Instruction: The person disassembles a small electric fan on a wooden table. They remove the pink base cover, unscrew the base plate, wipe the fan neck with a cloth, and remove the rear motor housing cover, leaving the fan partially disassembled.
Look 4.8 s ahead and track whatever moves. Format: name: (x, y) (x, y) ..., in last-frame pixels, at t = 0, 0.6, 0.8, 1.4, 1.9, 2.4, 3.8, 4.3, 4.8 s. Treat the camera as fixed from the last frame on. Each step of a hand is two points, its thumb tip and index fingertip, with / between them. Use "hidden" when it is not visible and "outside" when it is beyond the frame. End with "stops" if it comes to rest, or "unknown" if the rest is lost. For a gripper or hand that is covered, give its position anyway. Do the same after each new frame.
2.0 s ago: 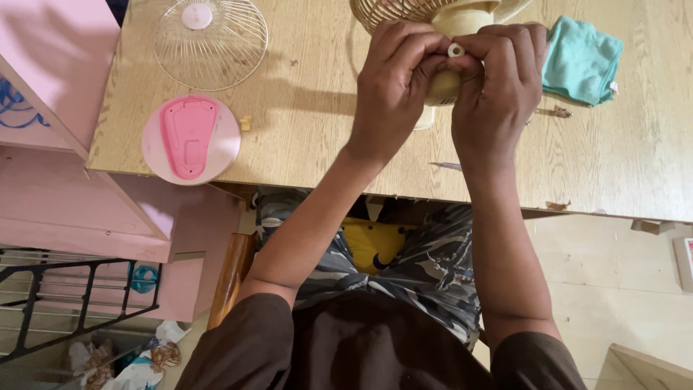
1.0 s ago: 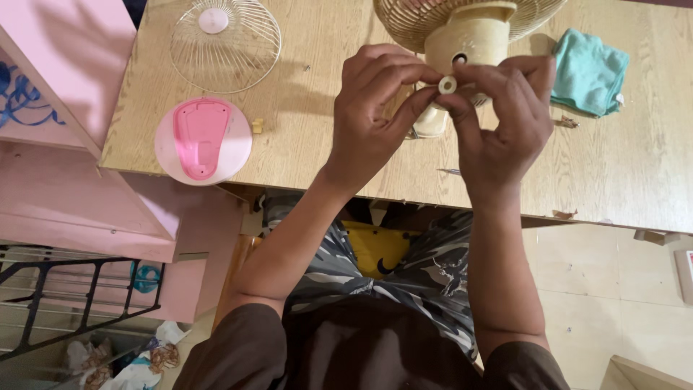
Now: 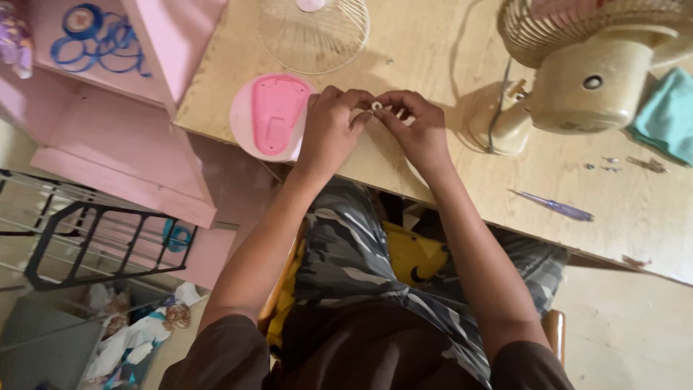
small cream plastic knob: (377, 106) (345, 84) (344, 80) (345, 82) (353, 86) stops
purple translucent screwdriver: (552, 205) (552, 205) (552, 205) (552, 205) (552, 205) (552, 205) (557, 207) (569, 195) (576, 189)
left hand: (370, 115)/(370, 102) (340, 84)/(339, 80) (339, 80)/(338, 62) (334, 81)/(344, 61) (339, 76)/(350, 56) (484, 163)/(491, 153) (575, 218)/(599, 197) (583, 204)/(627, 180) (588, 201)/(633, 178)
right hand: (378, 115)/(381, 103) (347, 86)/(349, 79) (348, 87)/(349, 77) (347, 91)/(349, 79) (373, 104)/(375, 80) (487, 195)/(486, 181) (573, 253)/(595, 259) (563, 241)/(594, 246) (563, 237)/(601, 239)

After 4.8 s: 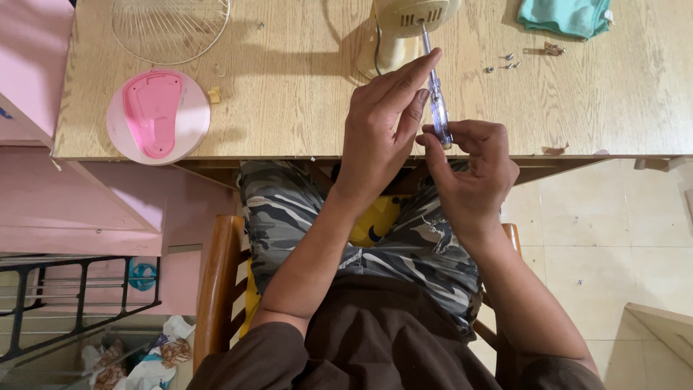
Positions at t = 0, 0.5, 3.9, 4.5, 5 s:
purple translucent screwdriver: (435, 89) (434, 88) (486, 15) (479, 15) (476, 10)
left hand: (426, 92)/(437, 52) (422, 94)/(432, 55) (422, 2)/outside (422, 3)/outside unknown
right hand: (427, 137)/(455, 125) (425, 139)/(453, 128) (483, 36)/(517, 27) (473, 38)/(501, 28) (498, 40)/(495, 31)

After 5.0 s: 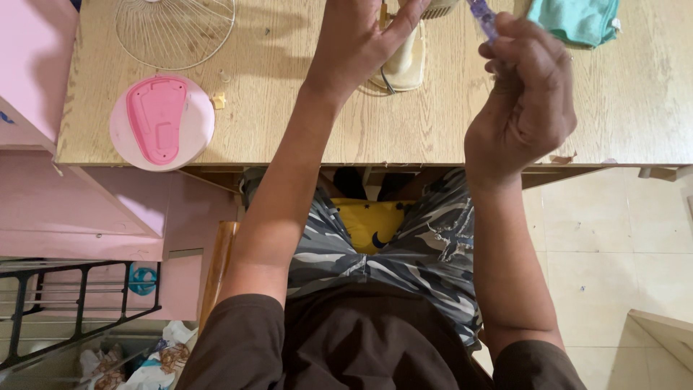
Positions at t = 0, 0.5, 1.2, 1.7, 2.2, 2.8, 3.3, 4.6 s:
purple translucent screwdriver: (482, 15) (489, 14) (491, 17) (493, 21) (495, 18) (495, 19) (502, 17) (503, 14)
right hand: (508, 47)/(505, 38) (509, 40)/(527, 27) (509, 46)/(511, 56) (503, 54)/(509, 43) (512, 54)/(528, 47) (516, 56)/(508, 46) (523, 56)/(546, 52) (522, 50)/(544, 38)

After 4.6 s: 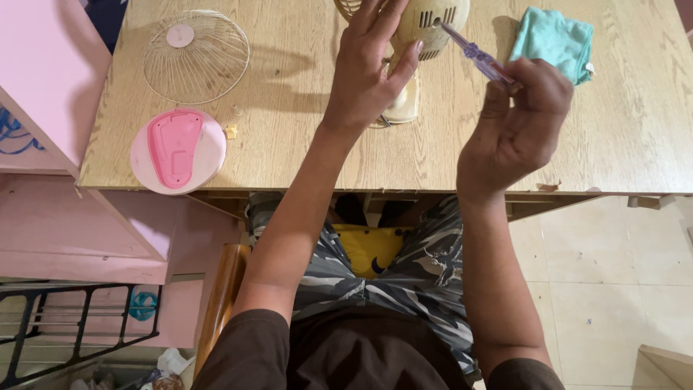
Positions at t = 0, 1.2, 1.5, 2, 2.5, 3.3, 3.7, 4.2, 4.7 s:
purple translucent screwdriver: (475, 54) (475, 56) (473, 53) (461, 60) (451, 57) stops
left hand: (419, 43)/outside (421, 45)/outside (419, 45)/outside (436, 78)/(440, 40) (464, 96)/(466, 75) (451, 96)/(457, 70) (455, 89)/(461, 68) stops
right hand: (493, 82)/(509, 73) (494, 80)/(517, 65) (491, 79)/(522, 75) (458, 95)/(493, 89) (452, 96)/(483, 92) (448, 99)/(468, 94) (450, 93)/(474, 95) stops

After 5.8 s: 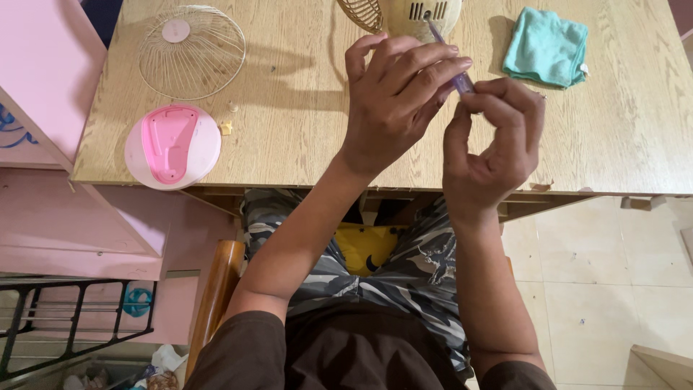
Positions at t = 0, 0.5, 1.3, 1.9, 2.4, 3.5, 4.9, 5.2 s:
purple translucent screwdriver: (452, 62) (453, 64) (450, 69) (453, 71) (454, 72) (459, 69) (473, 49) (462, 51)
left hand: (459, 82)/(462, 61) (456, 77)/(460, 57) (458, 82)/(455, 66) (458, 79)/(459, 65) (457, 82)/(458, 69) (457, 85)/(471, 63) (423, 32)/(419, 16) (425, 31)/(422, 11)
right hand: (459, 103)/(471, 95) (460, 104)/(477, 99) (452, 112)/(481, 104) (452, 111)/(480, 99) (452, 112)/(475, 104) (459, 116)/(467, 115) (502, 71)/(504, 57) (487, 77)/(491, 60)

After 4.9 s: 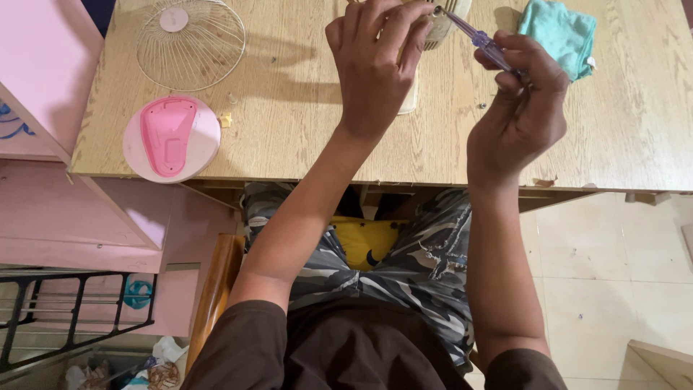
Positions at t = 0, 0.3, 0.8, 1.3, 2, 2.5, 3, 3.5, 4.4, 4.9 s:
purple translucent screwdriver: (483, 42) (472, 44) (465, 51) (474, 47) (472, 67) (471, 70) (477, 77) (604, 98) (558, 84) (549, 89)
small metal screw: (439, 11) (438, 9) (439, 8) (437, 7) (439, 11) (438, 18) (452, 64) (463, 100) hidden hidden
left hand: (430, 23)/(426, 6) (432, 22)/(429, 2) (431, 21)/outside (430, 23)/(426, 1) (439, 19)/outside (439, 20)/outside (444, 22)/(435, 12) (458, 102)/(455, 101) (487, 78)/(489, 79) (477, 74)/(480, 70)
right hand: (514, 67)/(516, 52) (497, 73)/(501, 55) (458, 80)/(482, 68) (488, 58)/(502, 60) (482, 88)/(495, 95) (482, 94)/(499, 98) (496, 100)/(509, 103) (677, 94)/(673, 83) (593, 87)/(600, 87) (574, 96)/(582, 98)

